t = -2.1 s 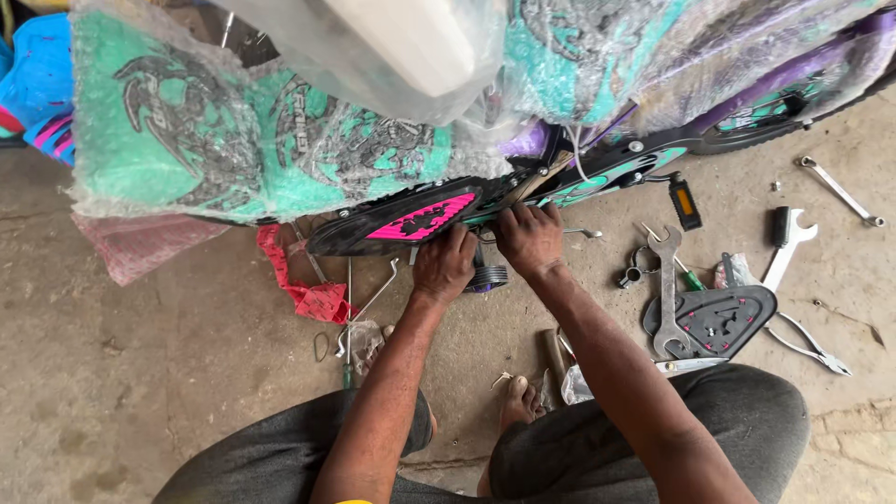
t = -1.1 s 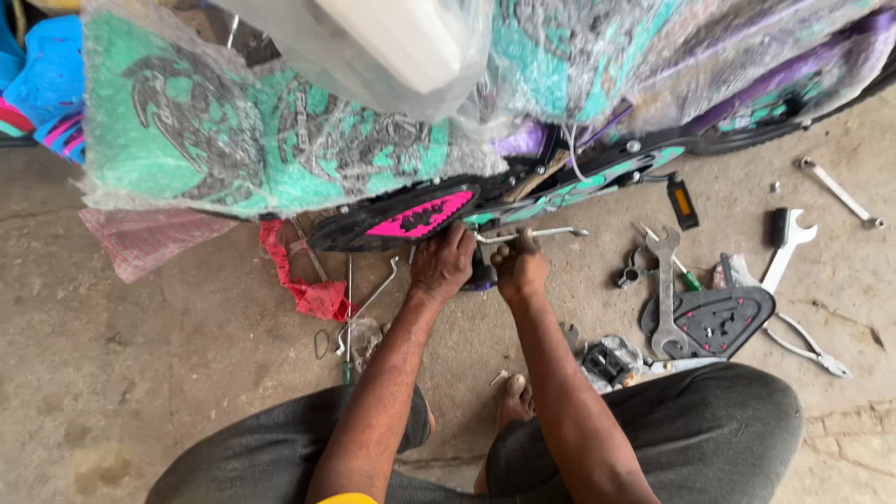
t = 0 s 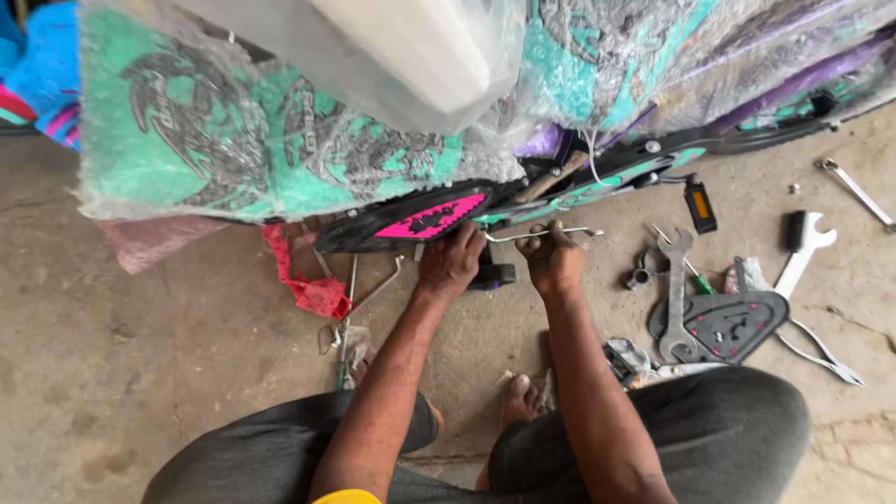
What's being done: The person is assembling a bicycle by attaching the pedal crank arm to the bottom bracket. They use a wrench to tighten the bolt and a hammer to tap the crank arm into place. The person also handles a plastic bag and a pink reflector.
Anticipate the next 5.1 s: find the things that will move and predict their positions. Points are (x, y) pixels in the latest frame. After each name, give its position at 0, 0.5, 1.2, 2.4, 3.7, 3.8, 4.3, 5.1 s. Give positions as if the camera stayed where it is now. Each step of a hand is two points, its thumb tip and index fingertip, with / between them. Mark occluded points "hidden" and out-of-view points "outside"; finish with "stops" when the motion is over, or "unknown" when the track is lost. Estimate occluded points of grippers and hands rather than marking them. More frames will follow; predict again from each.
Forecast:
silver offset ring spanner: (543, 234) (545, 227) (526, 236) (536, 245) stops
left hand: (472, 245)/(474, 241) (472, 243)/(473, 241) (474, 248)/(475, 243) (472, 241)/(474, 240) (473, 260)/(474, 232) (469, 258)/(470, 235) (459, 259)/(458, 235) (466, 250)/(463, 244)
right hand: (558, 221)/(549, 224) (555, 219)/(536, 224) (524, 231)/(527, 225) (574, 225)/(572, 231) (499, 249)/(515, 244) (501, 250)/(511, 238) (502, 253)/(523, 255) (504, 246)/(520, 242)

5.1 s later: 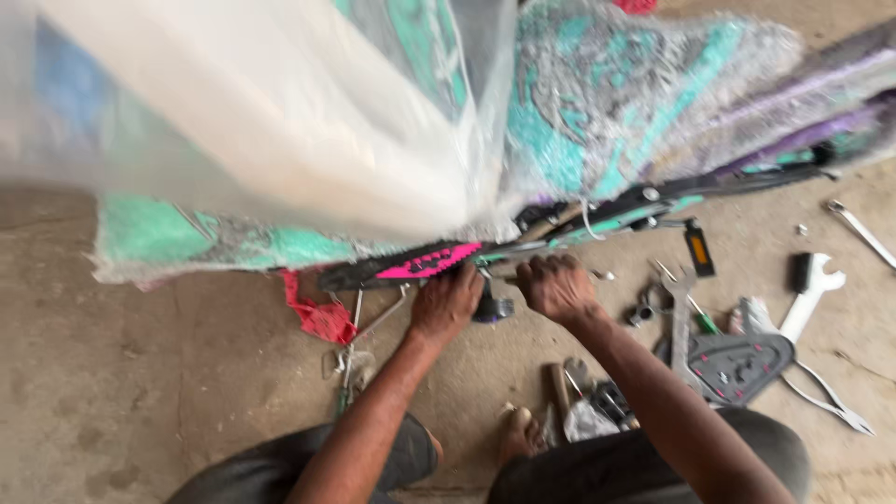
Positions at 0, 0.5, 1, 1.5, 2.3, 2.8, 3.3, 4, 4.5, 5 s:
silver offset ring spanner: (549, 276) (552, 284) (535, 295) (545, 272) (541, 284) (541, 280) (503, 287) (446, 299) (544, 261) (536, 255)
bubble-wrapped teal and purple bicycle: (539, 196) (539, 196) (538, 210) (527, 206) (530, 181) (539, 184) (535, 176) (537, 164) stops
left hand: (474, 278)/(471, 272) (491, 253)/(492, 253) (429, 205)/(378, 165) (415, 211)/(370, 173) (464, 280)/(444, 269) (472, 267)/(460, 246) (483, 249)/(479, 237) (471, 253)/(472, 236) (483, 244)/(474, 218) (481, 243)/(472, 219)
right hand: (513, 274)/(529, 270) (506, 279)/(528, 283) (511, 280)/(528, 283) (503, 276)/(520, 268) (504, 278)/(523, 268) (575, 259)/(573, 251) (500, 251)/(501, 242) (451, 293)/(448, 276) (595, 238)/(579, 238) (588, 240)/(571, 243)

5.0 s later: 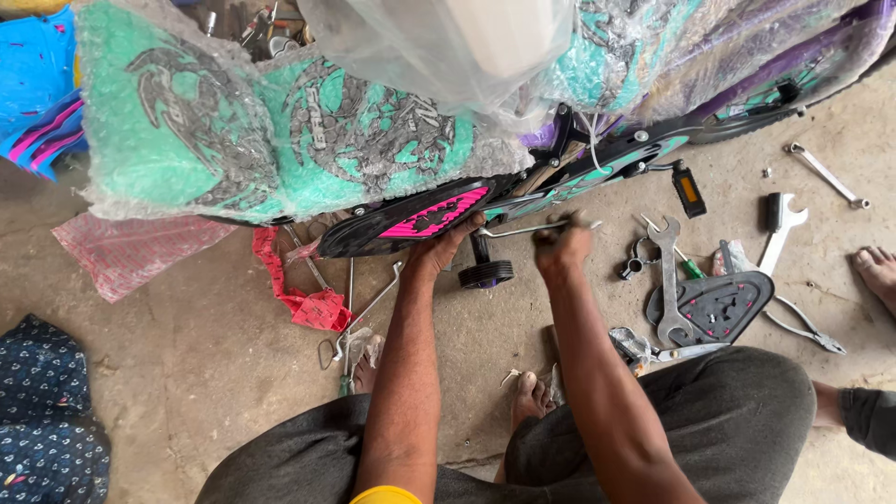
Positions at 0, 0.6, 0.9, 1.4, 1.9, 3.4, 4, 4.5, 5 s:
silver offset ring spanner: (539, 228) (538, 248) (541, 356) stops
large dark open-ended wrench: (668, 281) (668, 281) (668, 281) (675, 272) (620, 300) (526, 327) (517, 292) (512, 283) (514, 280)
wooden-handled hammer: (562, 362) (562, 362) (562, 362) (562, 362) (562, 362) (615, 342) (618, 288) (616, 287) (603, 309)
bubble-wrapped teal and purple bicycle: (538, 137) (552, 132) (540, 137) (547, 142) (551, 157) stops
left hand: (483, 220)/(469, 199) (484, 214)/(470, 196) (471, 213)/(454, 197) (485, 222)/(467, 203) (517, 273)/(502, 282) (522, 277)/(533, 284) (531, 265)/(533, 288) stops
right hand: (584, 213)/(568, 217) (517, 253)/(521, 252) (589, 267)/(593, 267) (654, 279)/(683, 265) (606, 295)/(615, 291) (603, 347)/(603, 343) (611, 313)/(618, 301) (601, 300)/(609, 302) (579, 301)/(570, 287)

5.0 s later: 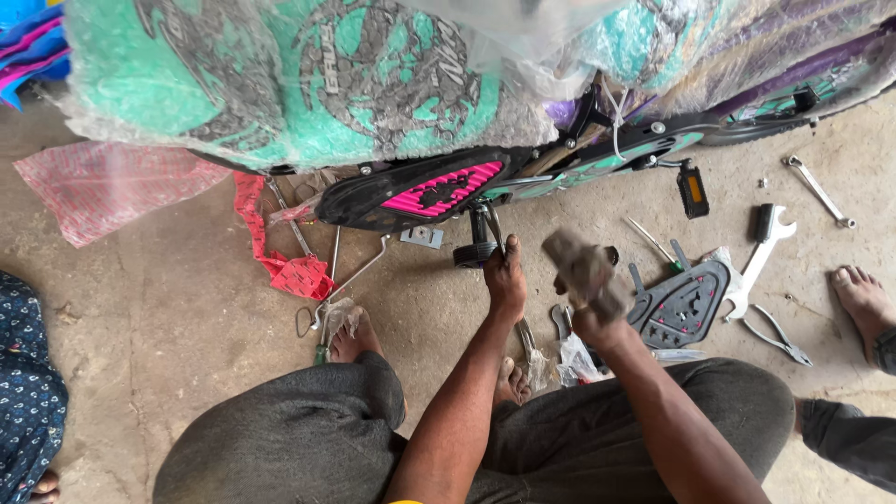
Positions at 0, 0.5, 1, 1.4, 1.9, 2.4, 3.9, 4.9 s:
silver offset ring spanner: (525, 332) (525, 332) (525, 332) (525, 332) (525, 332) (525, 332) (553, 290) (552, 189)
large dark open-ended wrench: (501, 252) (500, 250) (499, 246) (496, 245) (500, 249) (499, 249) (461, 296) (461, 296)
wooden-handled hammer: (588, 284) (565, 240) (571, 236) (586, 270) (586, 261) (590, 273) (621, 248) (621, 248)
left hand: (511, 238)/(515, 266) (513, 241)/(515, 263) (510, 236)/(514, 263) (508, 235)/(512, 265) (511, 238)/(515, 264) (509, 240)/(514, 264) (465, 230)/(451, 225) (483, 189)/(478, 174)
right hand: (565, 276)/(556, 262) (558, 250)/(548, 253) (565, 248)/(557, 249) (572, 280)/(563, 267) (577, 275)/(566, 256) (573, 278)/(563, 263) (540, 289)/(545, 289) (513, 204)/(521, 209)

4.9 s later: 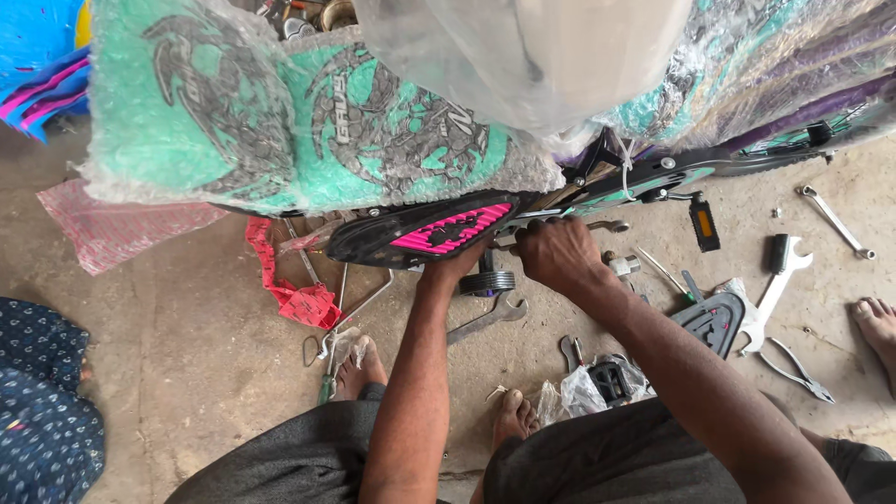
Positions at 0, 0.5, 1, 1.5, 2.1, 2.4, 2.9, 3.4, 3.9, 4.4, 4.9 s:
silver offset ring spanner: (563, 235) (544, 275) (571, 247) (538, 246) (551, 273) (540, 242) (546, 249) (554, 259) (552, 239) (546, 252) (539, 259)
right hand: (524, 250)/(532, 254) (517, 273)/(517, 271) (596, 222)/(584, 222) (543, 226)/(539, 233) (577, 252)/(573, 262) (551, 270)/(558, 259) (531, 239)/(529, 225) (535, 261)/(525, 256) (518, 254)/(525, 252) (512, 260)/(521, 257) (504, 253)/(515, 249)

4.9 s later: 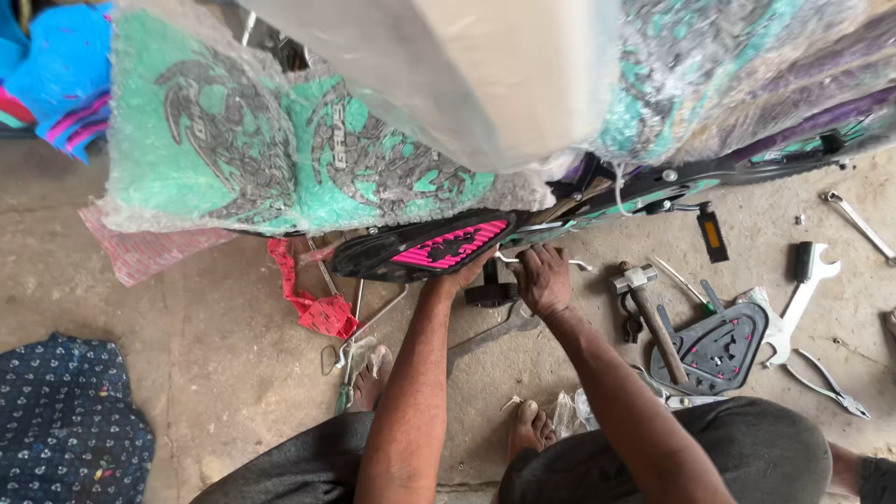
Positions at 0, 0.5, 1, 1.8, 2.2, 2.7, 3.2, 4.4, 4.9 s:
silver offset ring spanner: (543, 260) (554, 239) (540, 260) (550, 242) (550, 253) (546, 253) (542, 253) (539, 255) (534, 260)
left hand: (492, 242)/(481, 220) (489, 241)/(484, 224) (482, 249)/(477, 229) (474, 247)/(468, 228) (482, 249)/(473, 229) (477, 246)/(473, 230) (475, 252)/(470, 236) (473, 252)/(465, 236) (480, 246)/(470, 226)
right hand: (507, 255)/(519, 251) (519, 258)/(531, 259) (505, 267)/(518, 260) (505, 259)/(521, 248) (513, 262)/(523, 252) (517, 267)/(528, 270) (543, 253)/(569, 251) (536, 254)/(558, 250) (533, 260)/(554, 258)

